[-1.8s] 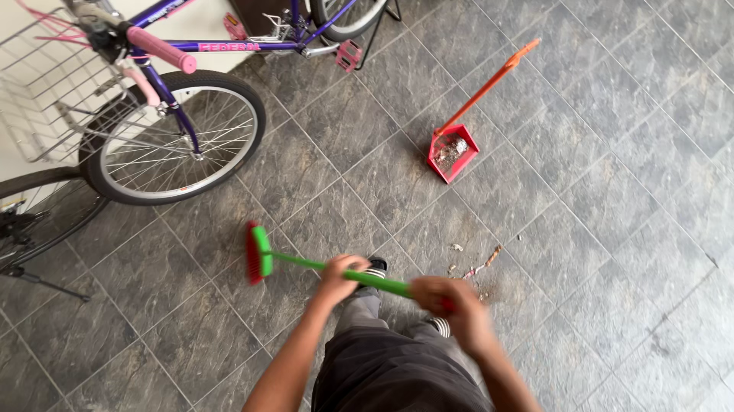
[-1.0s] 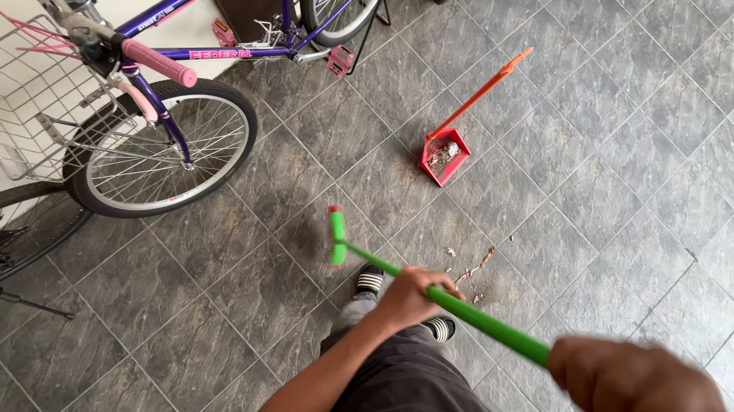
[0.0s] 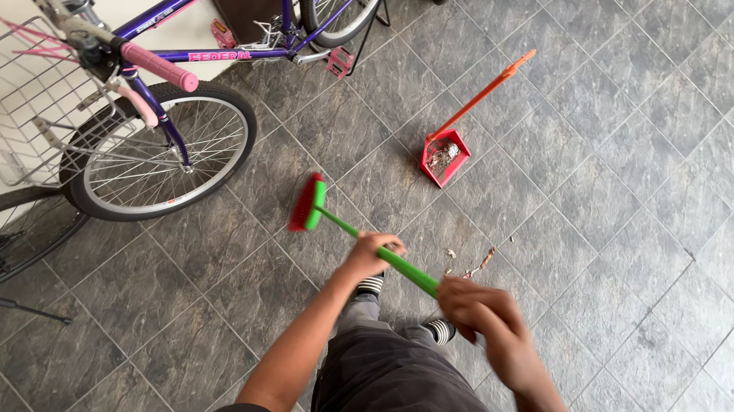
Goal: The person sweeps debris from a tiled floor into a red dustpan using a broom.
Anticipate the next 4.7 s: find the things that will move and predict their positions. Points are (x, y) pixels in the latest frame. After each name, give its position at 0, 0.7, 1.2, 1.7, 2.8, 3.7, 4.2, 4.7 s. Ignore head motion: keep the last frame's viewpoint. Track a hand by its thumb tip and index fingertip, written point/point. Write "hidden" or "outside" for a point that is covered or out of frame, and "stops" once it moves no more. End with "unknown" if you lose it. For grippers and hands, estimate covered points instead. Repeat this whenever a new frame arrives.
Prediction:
green broom with red bristles: (388, 255) (404, 222) (346, 195) (447, 239) (402, 185) (417, 314) (350, 291) (486, 337)
left hand: (404, 251)/(400, 254) (405, 225)/(408, 229) (355, 199)/(350, 201) (462, 251)/(457, 252) (405, 204)/(405, 197) (425, 326)/(410, 319) (354, 298)/(355, 293) (490, 339)/(485, 334)
right hand: (461, 302)/(455, 312) (527, 327)/(519, 331) (395, 250)/(399, 268) (540, 290)/(541, 315) (418, 242)/(420, 254) outside (456, 340)/(429, 357) outside

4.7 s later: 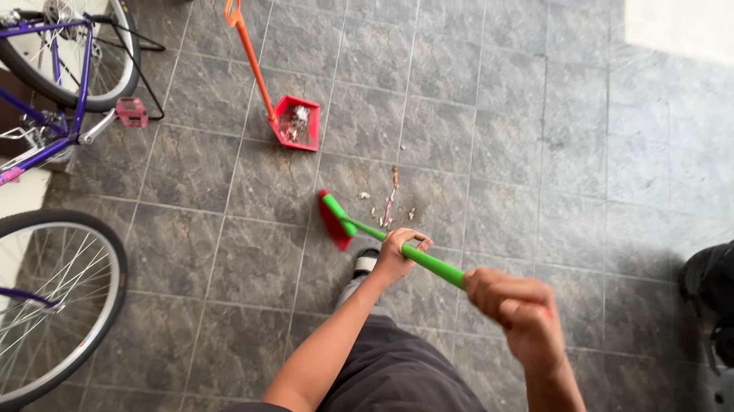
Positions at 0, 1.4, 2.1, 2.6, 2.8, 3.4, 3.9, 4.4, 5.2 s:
green broom with red bristles: (411, 251) (438, 203) (348, 236) (441, 203) (472, 206) (427, 260) (515, 232) (594, 169) (560, 150)
left hand: (431, 245)/(426, 244) (451, 201)/(449, 203) (354, 247)/(356, 242) (453, 209)/(453, 211) (469, 213)/(473, 215) (420, 263)/(418, 265) (497, 221)/(496, 220) (568, 170)/(562, 170) (521, 150)/(518, 155)
right hand: (512, 311)/(514, 320) (550, 243)/(538, 264) (474, 197)/(465, 218) (552, 241)/(545, 263) (651, 255)/(614, 285) (559, 178)/(545, 216) (656, 204)/(669, 220) outside (634, 23)/(652, 39)

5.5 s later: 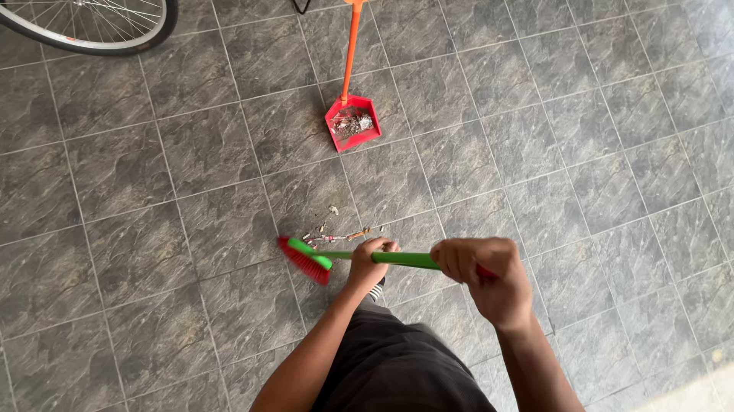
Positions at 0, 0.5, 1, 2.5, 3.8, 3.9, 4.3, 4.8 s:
green broom with red bristles: (380, 256) (399, 286) (348, 303) (289, 266) (249, 272) (249, 296) (246, 305) (242, 338)
left hand: (395, 243)/(395, 248) (407, 281)/(401, 283) (366, 289)/(367, 288) (328, 285)/(328, 286) (305, 294)/(298, 299) (302, 317)/(291, 323) (284, 322)/(289, 331) (281, 352)/(276, 345)
right hand: (488, 242)/(482, 285) (610, 268)/(564, 317) (452, 294)/(446, 325) outside/(370, 398) outside/(231, 409) outside (187, 408)/outside outside

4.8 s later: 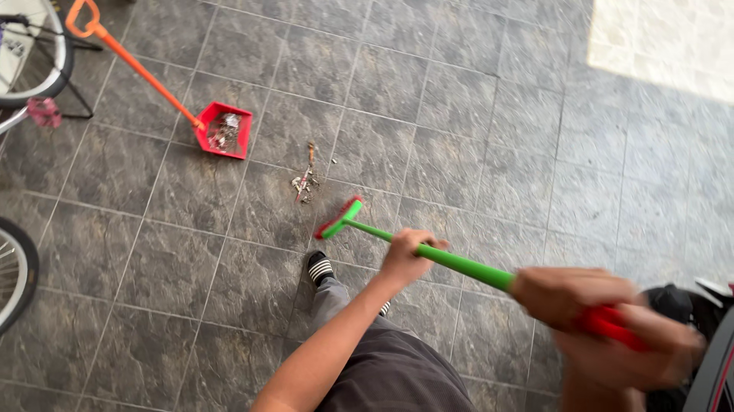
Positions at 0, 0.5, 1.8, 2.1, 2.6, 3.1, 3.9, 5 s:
green broom with red bristles: (430, 252) (534, 319) (341, 194) (333, 168) (380, 136) (419, 108) (336, 96) (367, 84)
small pile of debris: (306, 180) (306, 180) (298, 152) (284, 138) (279, 98) (279, 98) (243, 85) (196, 57)
left hand: (444, 248)/(435, 251) (527, 331)/(539, 325) (357, 197)/(362, 195) (354, 180)/(357, 173) (405, 150)/(411, 152) (437, 131)/(445, 124) (353, 117)/(359, 116) (394, 112)/(401, 108)
right hand: (635, 311)/(594, 325) (607, 366)/(601, 374) (417, 231)/(404, 245) (410, 187)/(398, 205) (518, 80)/(496, 122) (459, 34)/(468, 68) (435, 44)/(424, 75) outside/(400, 32)

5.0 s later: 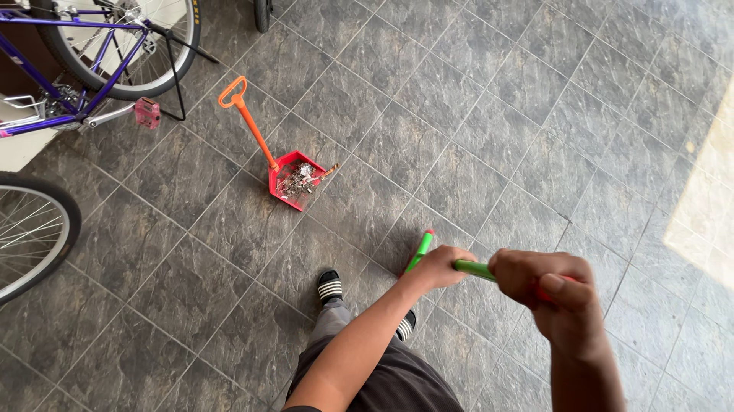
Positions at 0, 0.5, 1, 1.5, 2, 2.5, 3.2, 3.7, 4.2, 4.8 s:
green broom with red bristles: (463, 265) (406, 236) (448, 241) (441, 220) (408, 211) (445, 204) (413, 205) (401, 208) (423, 210) (396, 210)
left hand: (470, 270)/(477, 268) (410, 238)/(413, 238) (451, 240)/(457, 245) (445, 222)/(451, 224) (413, 209)/(415, 211) (454, 203)/(456, 208) (424, 205)/(421, 209) (408, 207)/(408, 210) (432, 211)/(432, 212) (405, 211)/(404, 215)
right hand: (552, 280)/(542, 305) (527, 288)/(505, 304) (649, 287)/(607, 315) (549, 231)/(538, 258) (577, 238)/(552, 265) (601, 249)/(568, 277) (500, 270)/(488, 283) (512, 284)/(490, 297) (565, 304)/(534, 319) (488, 283)/(472, 298)

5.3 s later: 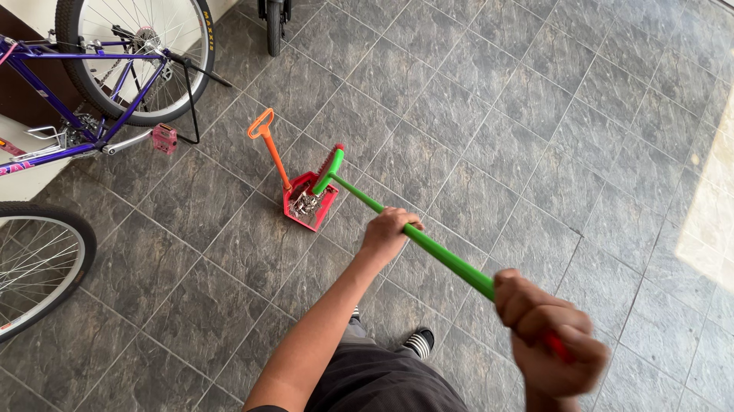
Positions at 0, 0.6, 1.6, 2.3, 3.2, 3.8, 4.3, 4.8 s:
green broom with red bristles: (412, 231) (478, 291) (482, 352) outside (385, 407) (271, 306) (327, 347) (310, 347)
left hand: (422, 227)/(419, 228) (479, 294)/(489, 295) (483, 351)/(484, 340) (486, 411)/(485, 408) (413, 407)/(387, 400) (290, 300)/(284, 302) (349, 343)/(349, 346) (327, 344)/(330, 343)
right hand: (567, 324)/(534, 342) (573, 309)/(571, 334) outside outside outside (336, 367)/(327, 393) outside outside

